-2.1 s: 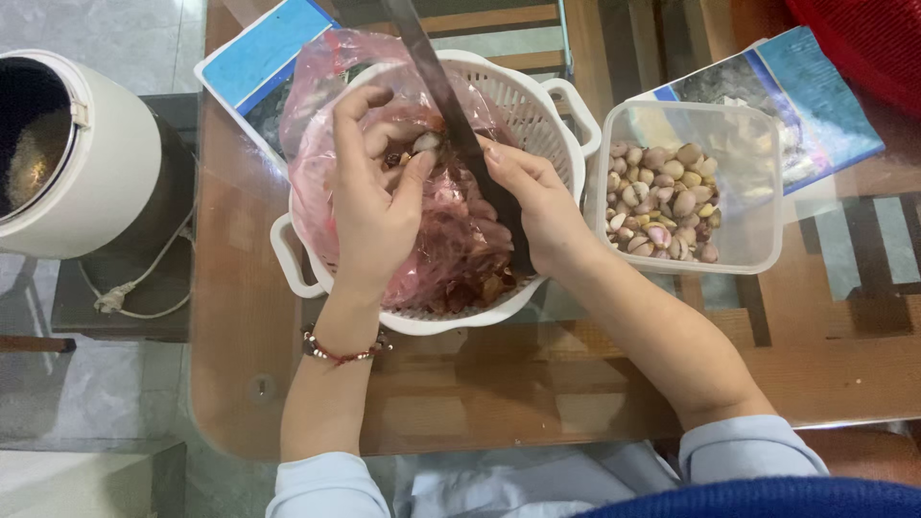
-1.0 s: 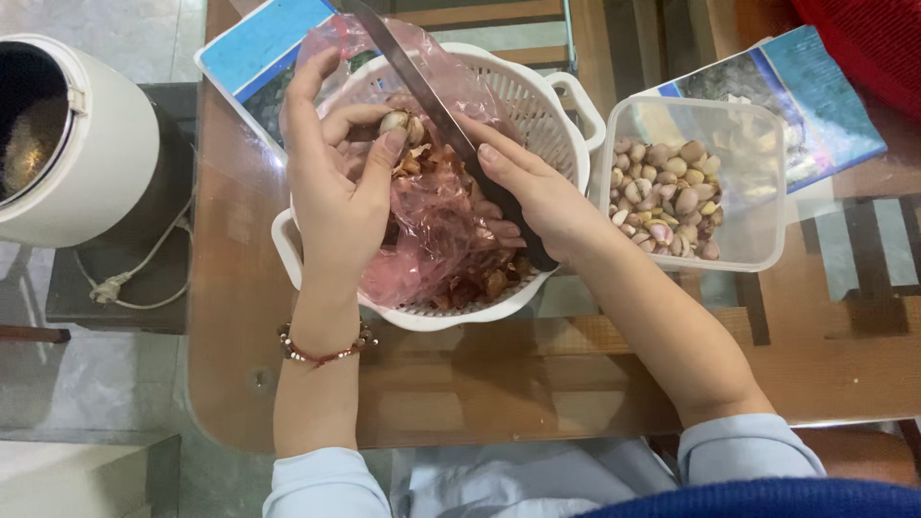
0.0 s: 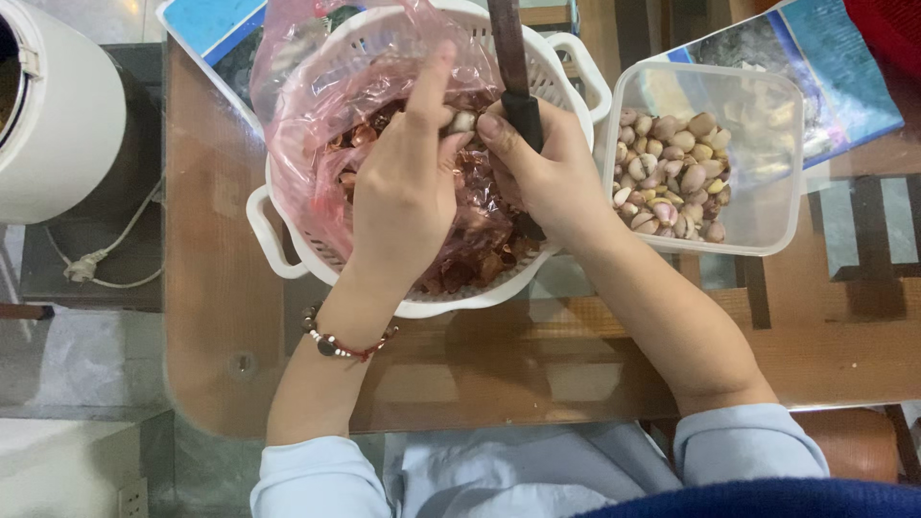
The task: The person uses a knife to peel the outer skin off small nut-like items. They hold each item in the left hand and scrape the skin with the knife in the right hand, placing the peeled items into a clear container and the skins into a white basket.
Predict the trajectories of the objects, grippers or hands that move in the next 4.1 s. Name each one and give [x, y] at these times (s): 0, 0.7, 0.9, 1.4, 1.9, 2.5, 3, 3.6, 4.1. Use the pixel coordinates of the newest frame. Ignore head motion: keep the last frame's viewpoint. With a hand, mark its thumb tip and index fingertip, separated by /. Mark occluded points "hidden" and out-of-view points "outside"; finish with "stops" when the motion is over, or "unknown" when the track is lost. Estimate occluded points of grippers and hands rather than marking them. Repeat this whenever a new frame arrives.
kitchen knife with black handle: [514, 75] [501, 78] [495, 76] [486, 75] [461, 74] [486, 75] [491, 76] [513, 81] [459, 54]
small pale garlic clove: [462, 122] [458, 128] [457, 129] [454, 132] [453, 135] [452, 138] [446, 138] [389, 119] [408, 121]
left hand: [464, 129]/[436, 64] [439, 139]/[465, 73] [437, 145]/[456, 80] [428, 140]/[442, 89] [413, 150]/[442, 115] [445, 160]/[441, 103] [433, 142]/[423, 82] [389, 122]/[347, 53] [397, 134]/[353, 59]
right hand: [484, 122]/[481, 135] [476, 126]/[477, 140] [474, 129]/[480, 141] [471, 136]/[479, 136] [470, 159]/[472, 155] [478, 143]/[481, 152] [484, 141]/[481, 153] [492, 130]/[503, 127] [480, 131]/[477, 40]

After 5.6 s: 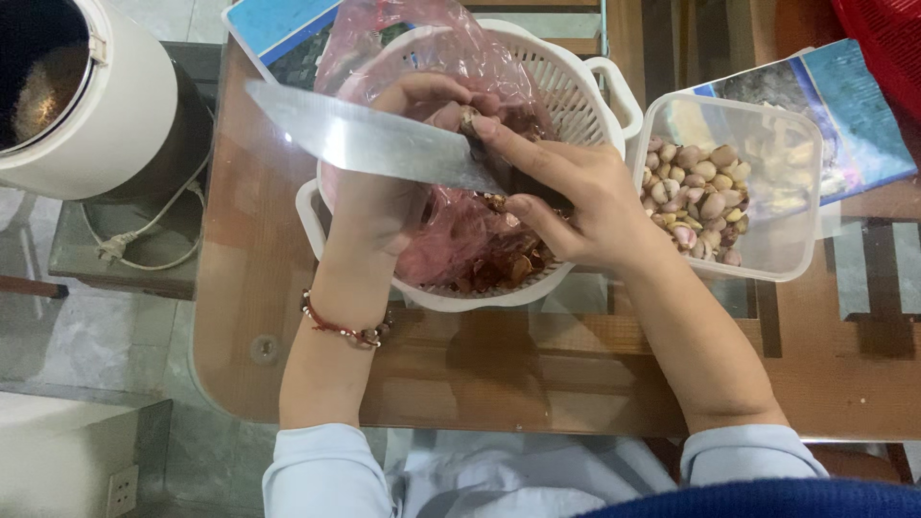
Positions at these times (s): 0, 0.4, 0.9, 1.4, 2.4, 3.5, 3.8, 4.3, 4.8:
kitchen knife with black handle: [424, 154] [423, 155] [423, 147] [420, 134] [513, 102] [418, 132] [417, 132] [434, 108] [480, 86]
small pale garlic clove: [469, 121] [470, 123] hidden hidden [454, 100] [466, 107] [466, 109] [472, 106] [469, 114]
left hand: [455, 116]/[457, 92] [468, 119]/[462, 103] [462, 125]/[457, 100] [453, 127]/[448, 100] [453, 105]/[449, 75] [449, 130]/[456, 95] stops
right hand: [504, 202]/[485, 122] [510, 204]/[493, 125] [502, 199]/[489, 118] [494, 189]/[487, 115] [544, 132]/[513, 119] [505, 193]/[485, 119] [500, 192]/[484, 118] [513, 175]/[497, 117] [531, 156]/[509, 98]

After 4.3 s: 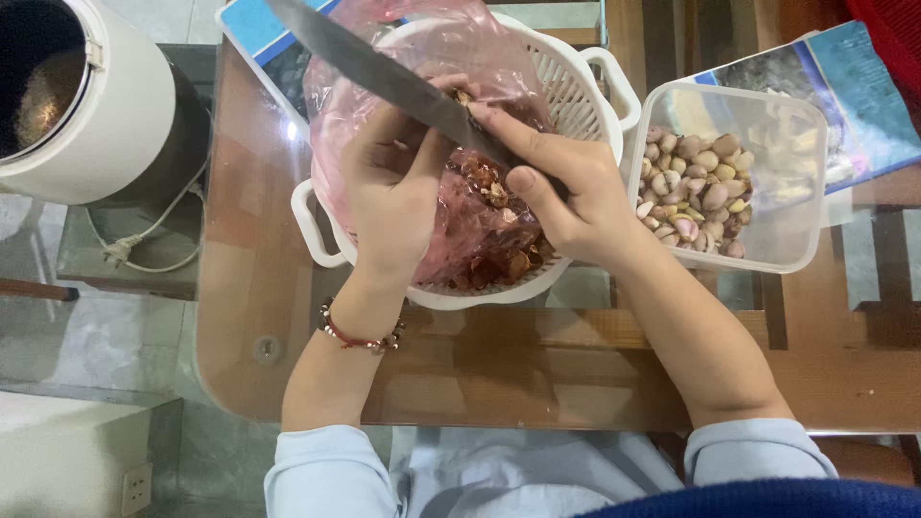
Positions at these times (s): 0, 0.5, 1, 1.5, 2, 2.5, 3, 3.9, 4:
kitchen knife with black handle: [424, 104] [472, 80] [419, 112] [418, 112] [480, 92] [493, 91] [498, 94] [487, 107] [493, 107]
small pale garlic clove: [463, 101] [461, 109] [456, 99] [459, 99] [464, 113] [464, 110] [440, 103] [465, 120] [467, 119]
left hand: [453, 126]/[450, 85] [451, 122]/[449, 89] [453, 128]/[434, 86] [454, 132]/[431, 90] [452, 122]/[427, 79] [456, 118]/[425, 68] [439, 113]/[429, 81] [454, 131]/[422, 72] [446, 145]/[418, 76]
right hand: [507, 170]/[490, 111] [525, 151]/[502, 91] [502, 174]/[484, 96] [498, 169]/[482, 101] [531, 148]/[496, 103] [527, 132]/[502, 87] [524, 133]/[504, 90] [528, 149]/[490, 114] [537, 147]/[491, 109]

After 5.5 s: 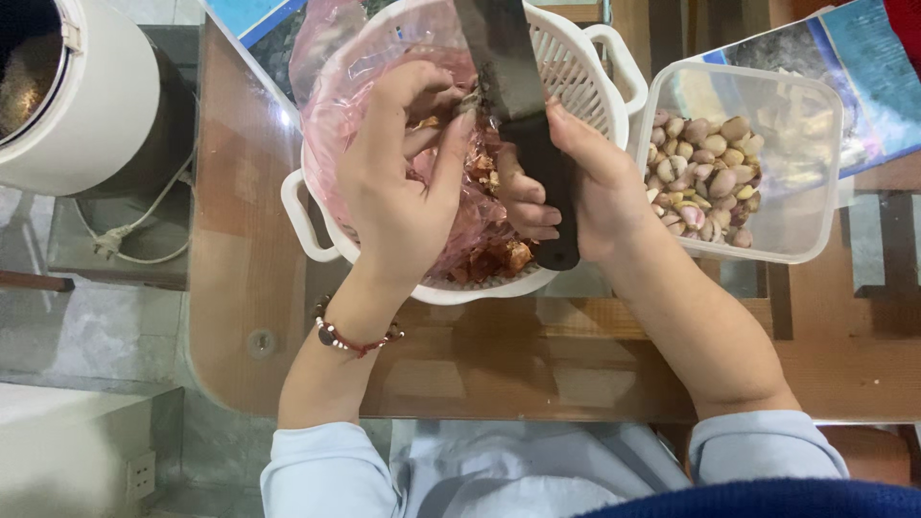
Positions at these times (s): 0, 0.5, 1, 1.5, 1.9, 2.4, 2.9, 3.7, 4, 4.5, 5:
kitchen knife with black handle: [514, 89] [546, 77] [446, 95] [409, 113] [428, 93] [429, 99] [452, 91] [483, 88] [525, 82] [439, 96] [424, 96]
small pale garlic clove: [469, 104] [472, 115] [456, 86] [452, 88] [453, 86] [454, 82] [456, 93] [459, 112] [468, 115] [439, 85] [442, 79]
left hand: [461, 116]/[441, 88] [467, 126]/[431, 63] [447, 105]/[396, 47] [433, 110]/[414, 75] [442, 119]/[413, 69] [441, 118]/[391, 63] [443, 112]/[399, 83] [448, 122]/[398, 62] [461, 118]/[412, 53] [430, 103]/[378, 47] [437, 108]/[401, 50]
right hand: [561, 112]/[511, 117] [569, 73]/[536, 84] [502, 163]/[491, 84] [490, 179]/[486, 83] [499, 160]/[490, 91] [504, 168]/[494, 83] [511, 158]/[488, 92] [526, 144]/[499, 93] [545, 103]/[513, 53] [494, 161]/[475, 90] [486, 160]/[473, 88]

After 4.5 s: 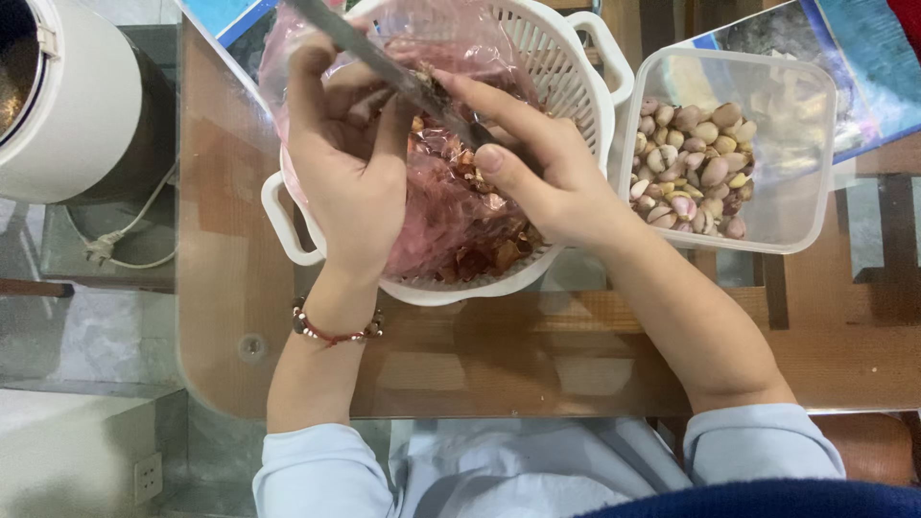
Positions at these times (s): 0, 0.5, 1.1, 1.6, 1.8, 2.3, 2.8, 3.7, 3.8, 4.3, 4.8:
kitchen knife with black handle: [417, 89] [402, 89] [456, 80] [588, 34] [728, 46] [694, 40] [654, 33] [475, 76] [433, 76] [418, 89] [392, 110]
small pale garlic clove: [417, 78] [420, 71] [410, 76] [454, 110] hidden hidden hidden hidden hidden hidden hidden
small brownish garlic clove: hidden hidden hidden hidden hidden hidden hidden [468, 111] [463, 107] [448, 89] [434, 84]
left hand: [409, 96]/[350, 40] [416, 102]/[375, 42] [398, 87]/[364, 42] [446, 109]/[401, 43] [633, 172]/[622, 90] [490, 161]/[495, 90] [498, 186]/[519, 127] [459, 130]/[402, 30] [460, 126]/[406, 20] [444, 104]/outside [422, 111]/[388, 31]
right hand: [476, 155]/[455, 81] [468, 154]/[452, 79] [492, 128]/[475, 79] [601, 58]/outside outside [746, 29]/outside [662, 67]/outside [552, 145]/[517, 54] [532, 147]/[493, 67] [507, 155]/[470, 81] [489, 167]/[463, 81]

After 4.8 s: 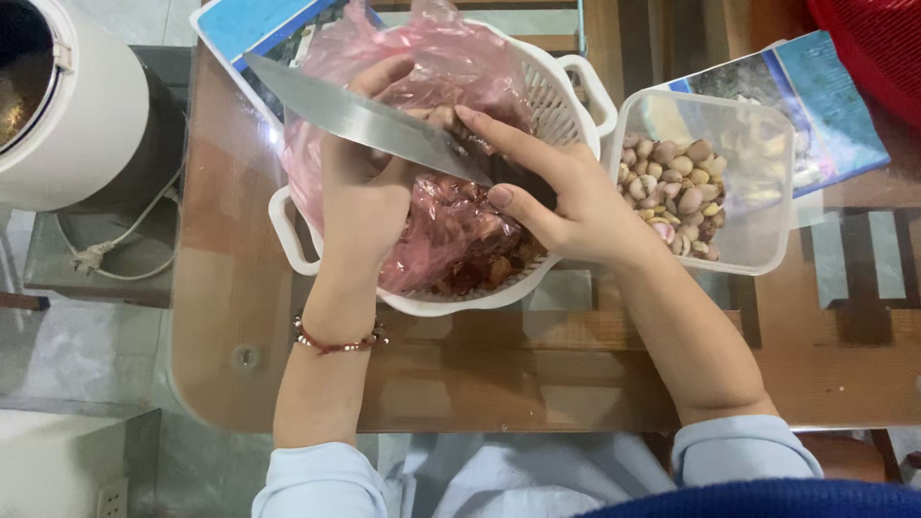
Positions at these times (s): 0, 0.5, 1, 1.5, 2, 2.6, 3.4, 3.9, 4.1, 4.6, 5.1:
kitchen knife with black handle: [410, 140] [407, 141] [409, 155] [401, 143] [402, 154] [426, 119] [420, 160] [414, 133] [453, 103] [402, 156] [412, 139]
small brownish garlic clove: [445, 118] [447, 112] [451, 121] [447, 120] [450, 123] [450, 123] [451, 123] [467, 144] [473, 151] [446, 122] hidden
left hand: [433, 141]/[406, 71] [434, 139]/[407, 78] [438, 147]/[402, 73] [441, 147]/[402, 75] [442, 149]/[400, 68] [430, 151]/[381, 79] [436, 140]/[400, 77] [454, 147]/[404, 69] [452, 158]/[398, 60] [426, 139]/[393, 61] [443, 152]/[404, 81]
right hand: [495, 193]/[475, 117] [495, 198]/[480, 115] [508, 202]/[477, 119] [496, 196]/[473, 128] [503, 200]/[483, 121] [509, 183]/[488, 115] [505, 203]/[470, 128] [506, 185]/[482, 121] [511, 154]/[502, 96] [504, 202]/[475, 123] [502, 192]/[481, 123]

